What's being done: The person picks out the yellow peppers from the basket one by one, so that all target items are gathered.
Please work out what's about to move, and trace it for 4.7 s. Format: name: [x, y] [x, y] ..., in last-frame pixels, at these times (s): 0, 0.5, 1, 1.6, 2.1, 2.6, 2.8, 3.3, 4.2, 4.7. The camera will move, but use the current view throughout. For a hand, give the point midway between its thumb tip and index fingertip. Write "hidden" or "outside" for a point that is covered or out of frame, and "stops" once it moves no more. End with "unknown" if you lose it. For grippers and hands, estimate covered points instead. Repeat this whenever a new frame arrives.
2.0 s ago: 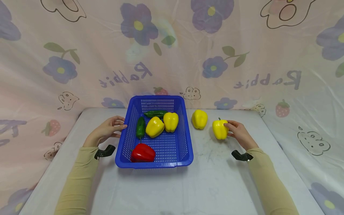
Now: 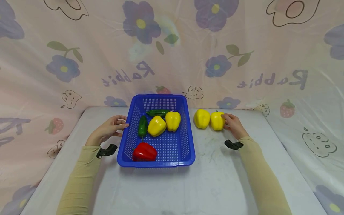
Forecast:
right hand: [225, 114] [226, 114] [235, 107] [222, 98] [208, 100] [196, 102] [192, 103] [181, 105] [171, 111] [167, 115]

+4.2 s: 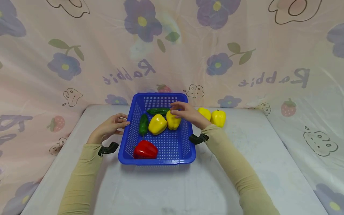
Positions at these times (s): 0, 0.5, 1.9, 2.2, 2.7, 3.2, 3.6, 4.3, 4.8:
right hand: [172, 109] [168, 114] [158, 116] [157, 118] [157, 116] [157, 118] [158, 121] [157, 123] [158, 124]

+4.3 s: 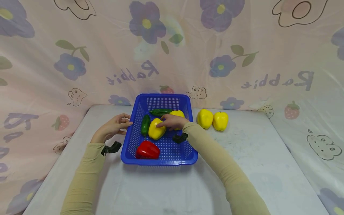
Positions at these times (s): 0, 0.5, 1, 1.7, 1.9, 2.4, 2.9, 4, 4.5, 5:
yellow bell pepper: [157, 129] [157, 129] [156, 128] [166, 121] [175, 119] [189, 117] [201, 116] [213, 122] [212, 129] [210, 135]
right hand: [159, 124] [160, 125] [159, 122] [170, 115] [177, 113] [193, 109] [206, 108] [220, 117] [218, 124] [215, 130]

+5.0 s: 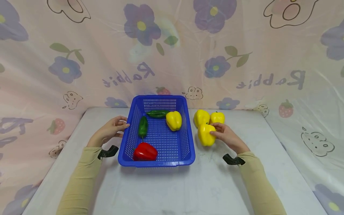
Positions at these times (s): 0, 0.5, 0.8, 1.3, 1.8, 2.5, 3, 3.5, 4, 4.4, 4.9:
right hand: [212, 130] [210, 133] [209, 134] [210, 135] [212, 134] [214, 120] [195, 111] [181, 112] [173, 111] [173, 111] [172, 108]

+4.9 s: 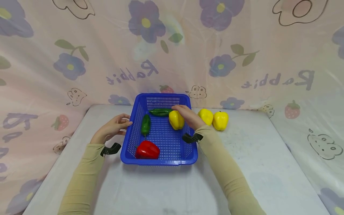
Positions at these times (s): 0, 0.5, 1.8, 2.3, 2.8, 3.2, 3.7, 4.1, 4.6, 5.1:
yellow bell pepper: [176, 120] [173, 121] [168, 123] [168, 124] [168, 124] [166, 124] [165, 125] [165, 125] [165, 120] [168, 118]
right hand: [175, 107] [174, 108] [170, 112] [169, 115] [169, 117] [168, 118] [167, 120] [167, 121] [167, 115] [171, 112]

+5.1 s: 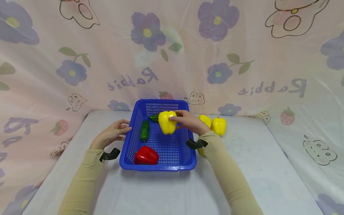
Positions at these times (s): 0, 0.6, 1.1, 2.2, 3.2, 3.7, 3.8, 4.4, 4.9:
yellow bell pepper: [168, 122] [187, 122] [212, 127] [228, 141] [228, 145] [226, 145] stops
right hand: [170, 117] [192, 116] [218, 121] [235, 136] [234, 139] stops

